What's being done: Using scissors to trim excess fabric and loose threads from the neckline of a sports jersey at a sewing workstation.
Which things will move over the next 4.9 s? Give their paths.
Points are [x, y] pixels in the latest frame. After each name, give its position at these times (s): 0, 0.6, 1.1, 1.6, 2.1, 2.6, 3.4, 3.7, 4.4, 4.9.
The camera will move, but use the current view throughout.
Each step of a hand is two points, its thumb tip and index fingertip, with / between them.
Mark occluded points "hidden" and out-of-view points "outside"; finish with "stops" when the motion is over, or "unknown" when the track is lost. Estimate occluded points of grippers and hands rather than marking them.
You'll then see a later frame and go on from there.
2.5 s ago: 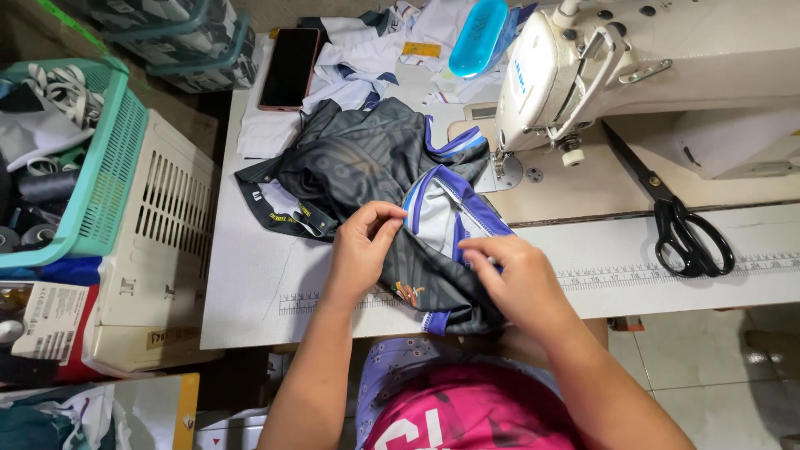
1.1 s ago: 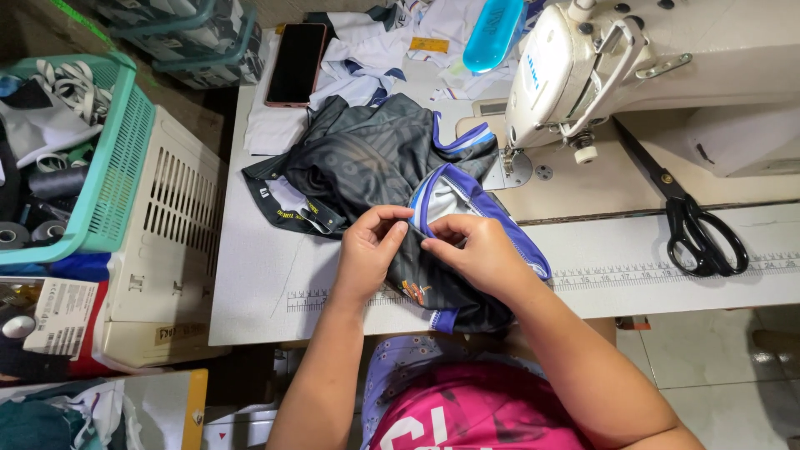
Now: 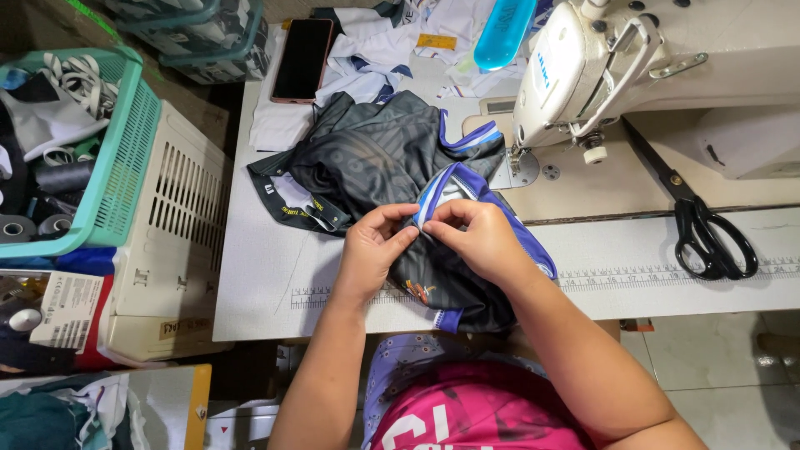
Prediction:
right hand: [428, 227]/[429, 225] [425, 232]/[434, 228] [429, 236]/[425, 228] [426, 228]/[427, 226] [457, 257]/[451, 243] [480, 281]/[480, 268] [500, 271]/[507, 268] [503, 268]/[501, 245] [523, 258]/[525, 241] [541, 252]/[526, 230]

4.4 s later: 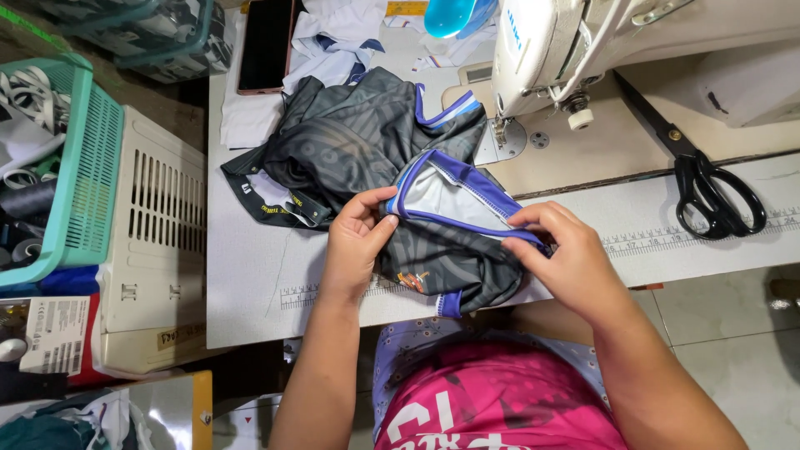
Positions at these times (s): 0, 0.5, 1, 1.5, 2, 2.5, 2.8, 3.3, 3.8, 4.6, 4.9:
left hand: [398, 219]/[393, 187] [396, 216]/[390, 184] [384, 213]/[379, 188] [395, 220]/[391, 189] [401, 224]/[396, 184] [402, 227]/[395, 182] [402, 224]/[393, 181] [442, 239]/[443, 225] [447, 242]/[448, 229] [482, 258]/[483, 252] [502, 260]/[497, 260]
right hand: [511, 237]/[512, 218] [529, 229]/[512, 207] [554, 251]/[538, 229] [533, 260]/[533, 243] [524, 254]/[525, 239] [458, 225]/[457, 218] [478, 220]/[474, 216] [514, 245]/[515, 225] [519, 240]/[513, 215] [520, 235]/[498, 213] [520, 238]/[501, 214]

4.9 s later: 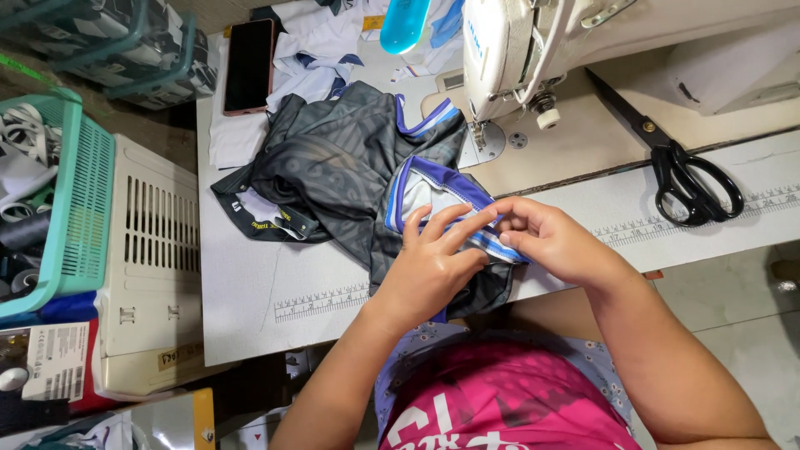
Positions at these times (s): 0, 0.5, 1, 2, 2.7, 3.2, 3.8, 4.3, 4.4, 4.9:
dark gray jersey with purple trim: [369, 191] [370, 189] [381, 187] stops
left hand: [485, 260]/[480, 260] [479, 251]/[481, 252] [495, 257]/[511, 217] [465, 273]/[474, 290] [452, 254]/[458, 256] [430, 252]/[431, 260] [450, 252]/[451, 247] [447, 234]/[454, 229] [454, 234]/[459, 222] [494, 257]/[496, 251]
right hand: [504, 237]/[484, 214] [516, 256]/[502, 219] [528, 246]/[508, 224] [512, 268]/[503, 250] [535, 257]/[527, 237] [532, 257]/[527, 249] [536, 264]/[531, 263] [521, 270]/[521, 248] [527, 259]/[526, 245] [541, 238]/[533, 235]

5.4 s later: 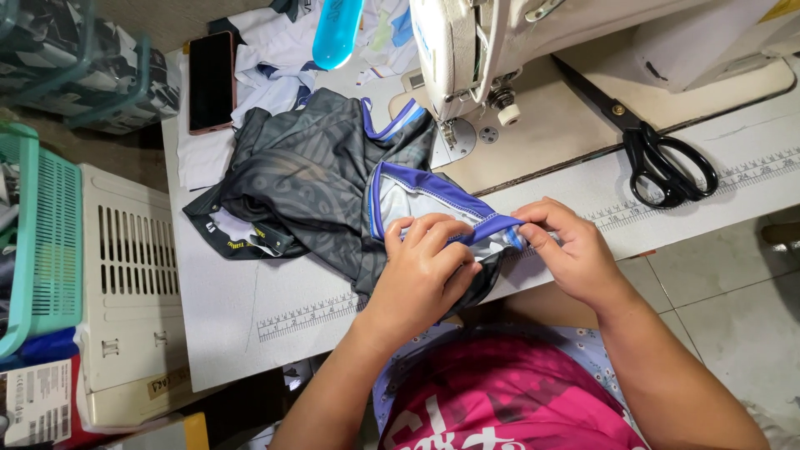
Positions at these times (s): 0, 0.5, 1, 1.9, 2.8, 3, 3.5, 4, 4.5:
dark gray jersey with purple trim: [354, 199] [353, 198] [361, 200] [368, 202] [361, 207] [360, 206] [329, 244] [363, 266] [353, 249]
left hand: [474, 263]/[465, 265] [466, 258]/[461, 259] [416, 260]/[400, 264] [423, 254]/[412, 277] [428, 283]/[413, 289] [411, 285]/[402, 289] [254, 291]/[272, 270] [388, 182]/[394, 171] [391, 278]/[393, 267]
right hand: [522, 225]/[512, 226] [491, 252]/[489, 238] [549, 215]/[538, 217] [483, 258]/[480, 257] [433, 314]/[431, 310] [428, 303]/[418, 295] [453, 216]/[440, 211] [511, 258]/[513, 268] [445, 203]/[447, 193]

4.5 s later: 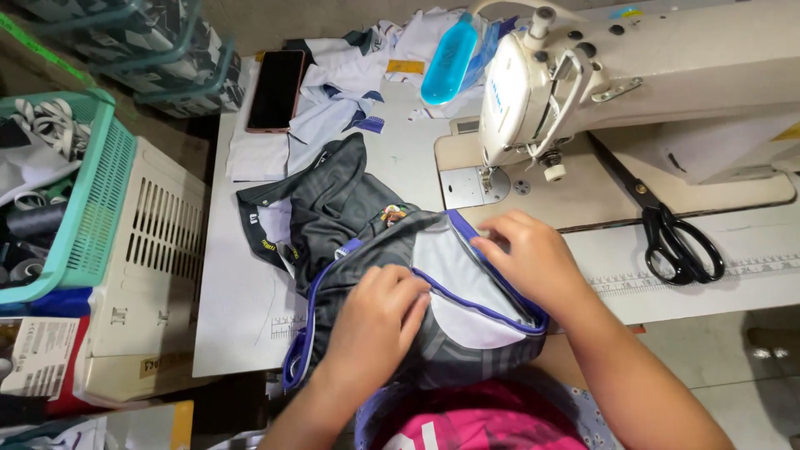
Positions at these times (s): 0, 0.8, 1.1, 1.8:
dark gray jersey with purple trim: [388, 265] [382, 223] stops
large black scissors: [652, 206] [652, 206] [655, 203] [626, 282]
left hand: [423, 298]/[426, 288] [427, 246]/[441, 231] [490, 280]/[469, 272] [465, 253]/[465, 256]
right hand: [479, 240]/[480, 231] [520, 233]/[516, 228] [651, 240]/[662, 217] [668, 338]/[663, 308]

